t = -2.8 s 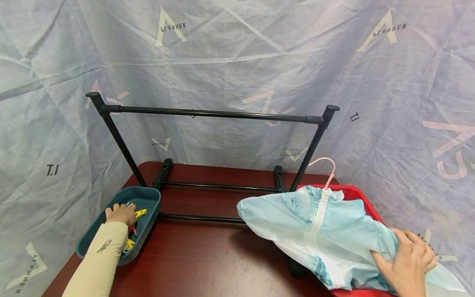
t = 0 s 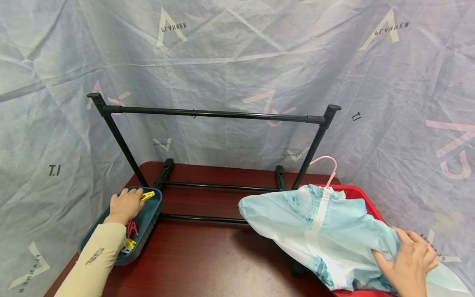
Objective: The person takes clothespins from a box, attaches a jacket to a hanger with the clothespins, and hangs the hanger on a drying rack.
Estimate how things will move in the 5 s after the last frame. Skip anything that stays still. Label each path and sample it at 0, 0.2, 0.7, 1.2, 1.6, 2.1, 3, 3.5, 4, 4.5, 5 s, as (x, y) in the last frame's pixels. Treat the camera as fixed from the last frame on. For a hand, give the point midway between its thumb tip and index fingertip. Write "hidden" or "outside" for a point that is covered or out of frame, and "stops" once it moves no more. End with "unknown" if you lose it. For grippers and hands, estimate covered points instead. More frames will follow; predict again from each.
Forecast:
yellow clothespin: (148, 196) (151, 194) (161, 190) (165, 188) (172, 187) (178, 184) (190, 185) (197, 189) (200, 192) (208, 194) (214, 195)
left hand: (142, 199) (145, 197) (157, 192) (160, 190) (166, 190) (173, 188) (185, 187) (191, 191) (195, 194) (202, 196) (208, 198)

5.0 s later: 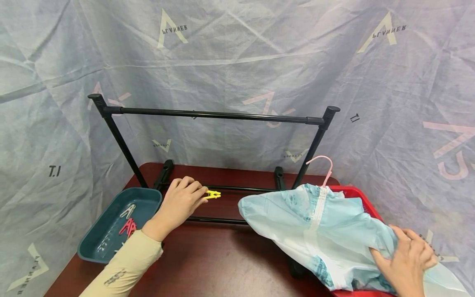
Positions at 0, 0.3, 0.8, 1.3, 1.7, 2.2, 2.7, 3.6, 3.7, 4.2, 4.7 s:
yellow clothespin: (213, 195) (216, 195) (224, 197) (232, 198) (238, 200) (246, 201) (255, 201) (272, 202) (273, 202) (280, 203) (288, 206)
left hand: (207, 197) (210, 197) (218, 198) (226, 199) (232, 201) (240, 202) (250, 200) (266, 201) (268, 201) (275, 202) (282, 205)

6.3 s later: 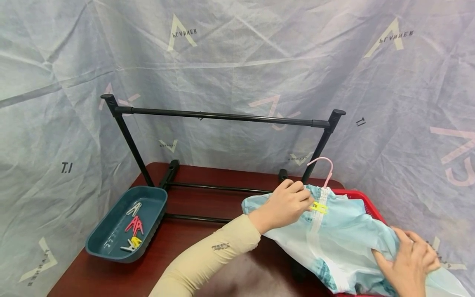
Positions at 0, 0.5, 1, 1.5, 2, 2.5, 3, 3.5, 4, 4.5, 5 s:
yellow clothespin: (318, 208) (322, 205) (327, 202) (328, 202) (327, 201) (326, 200) (327, 202) (328, 202) hidden hidden hidden
pink hanger: (325, 186) (323, 187) (318, 188) (314, 183) (313, 179) (309, 180) (307, 178) (308, 176) (307, 176) (309, 178) (312, 182)
left hand: (314, 204) (318, 201) (323, 198) (323, 197) (322, 195) (322, 197) (325, 198) (330, 201) (332, 198) (337, 205) (341, 212)
right hand: (387, 238) (387, 238) (386, 237) (385, 236) (384, 235) (381, 234) stops

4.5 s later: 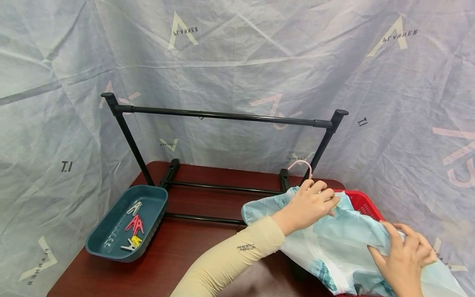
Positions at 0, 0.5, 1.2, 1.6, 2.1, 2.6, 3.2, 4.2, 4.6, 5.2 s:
yellow clothespin: hidden hidden (344, 200) (346, 200) (351, 201) (354, 200) (356, 202) (361, 203) stops
pink hanger: (310, 178) (313, 182) (320, 185) (321, 185) (326, 184) (328, 185) (331, 185) (336, 186) stops
left hand: (339, 206) (342, 212) (336, 218) (329, 225) (308, 223) (290, 216) (271, 207) (233, 196) (219, 196) (201, 195)
right hand: (381, 234) (382, 233) (387, 236) (387, 237) (390, 239) (391, 239) (392, 241) (396, 243) stops

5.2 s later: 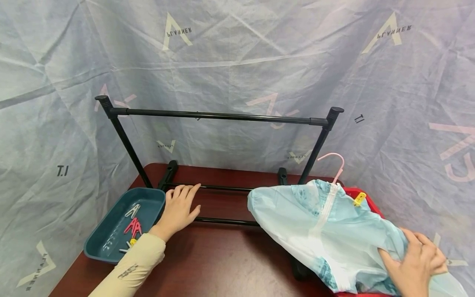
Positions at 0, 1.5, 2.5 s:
left hand: (200, 196) (158, 198) (147, 208)

